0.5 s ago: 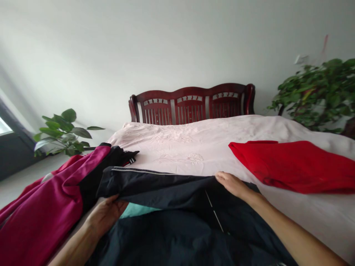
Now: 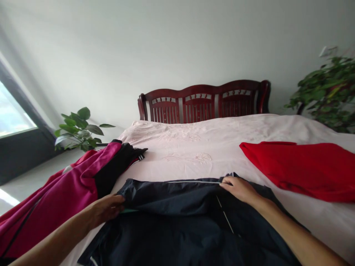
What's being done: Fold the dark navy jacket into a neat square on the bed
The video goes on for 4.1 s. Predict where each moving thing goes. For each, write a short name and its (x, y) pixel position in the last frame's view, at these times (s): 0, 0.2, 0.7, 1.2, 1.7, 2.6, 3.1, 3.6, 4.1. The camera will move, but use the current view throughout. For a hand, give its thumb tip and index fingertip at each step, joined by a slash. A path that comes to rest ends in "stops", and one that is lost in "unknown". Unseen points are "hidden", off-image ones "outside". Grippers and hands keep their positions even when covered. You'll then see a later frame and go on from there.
dark navy jacket: (186, 225) (188, 225) (188, 222) (186, 223) (187, 218) (189, 217) (188, 225) (187, 227) (179, 228)
right hand: (221, 183)/(223, 187) (222, 185)/(222, 187) (219, 177)/(220, 181) (196, 207)/(189, 199) (210, 193)/(202, 183) (233, 181)/(228, 183) (200, 192)/(196, 179) (197, 199)/(195, 182) (184, 225)/(181, 205)

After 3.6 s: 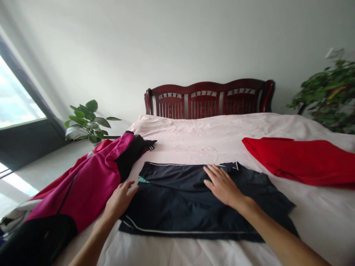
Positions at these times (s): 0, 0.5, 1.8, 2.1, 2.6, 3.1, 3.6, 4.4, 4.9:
dark navy jacket: (197, 202) (190, 202) (191, 200) (191, 200) (189, 200) (192, 202) (191, 200) (191, 201) (199, 199)
left hand: (138, 186)/(135, 182) (135, 190)/(135, 187) (144, 177)/(135, 174) (145, 177)/(141, 184) (145, 174)/(143, 179) (142, 176)/(140, 179) (141, 176)/(140, 178) (142, 177)/(140, 180) (152, 161)/(152, 166)
right hand: (206, 180)/(203, 168) (195, 200)/(191, 185) unknown

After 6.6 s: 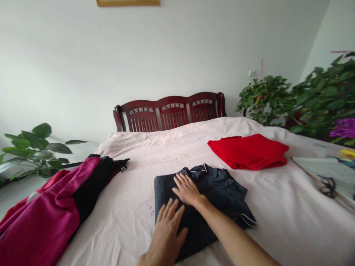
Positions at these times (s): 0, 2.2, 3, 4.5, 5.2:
dark navy jacket: (200, 209) (194, 198) (195, 198) (181, 196) (177, 196)
left hand: (183, 225)/(184, 203) (201, 199)/(193, 182) (221, 218)/(213, 198) (190, 225)/(193, 204) (187, 230)/(195, 213)
right hand: (174, 188)/(175, 177) (201, 171)/(190, 176) (178, 179)/(176, 169) (179, 176)/(178, 166) (200, 182)/(200, 173)

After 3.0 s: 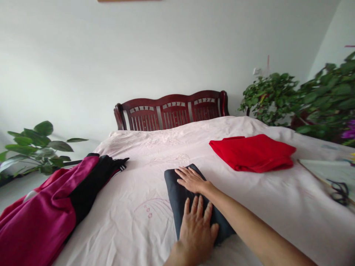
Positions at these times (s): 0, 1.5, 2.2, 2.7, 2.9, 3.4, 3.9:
dark navy jacket: (194, 201) (180, 199) (176, 199) (181, 197) (180, 197) (179, 197) (177, 196)
left hand: (221, 225)/(213, 202) (189, 231)/(192, 208) (186, 235)/(195, 217) (185, 233)/(192, 216) (181, 234)/(190, 213) (178, 231)/(185, 210) (177, 227)/(184, 212)
right hand: (177, 181)/(175, 170) (178, 177)/(178, 167) (200, 184)/(201, 174) (210, 186)/(211, 183) (206, 190)/(206, 186) (196, 195)/(195, 195) (189, 197)/(186, 194)

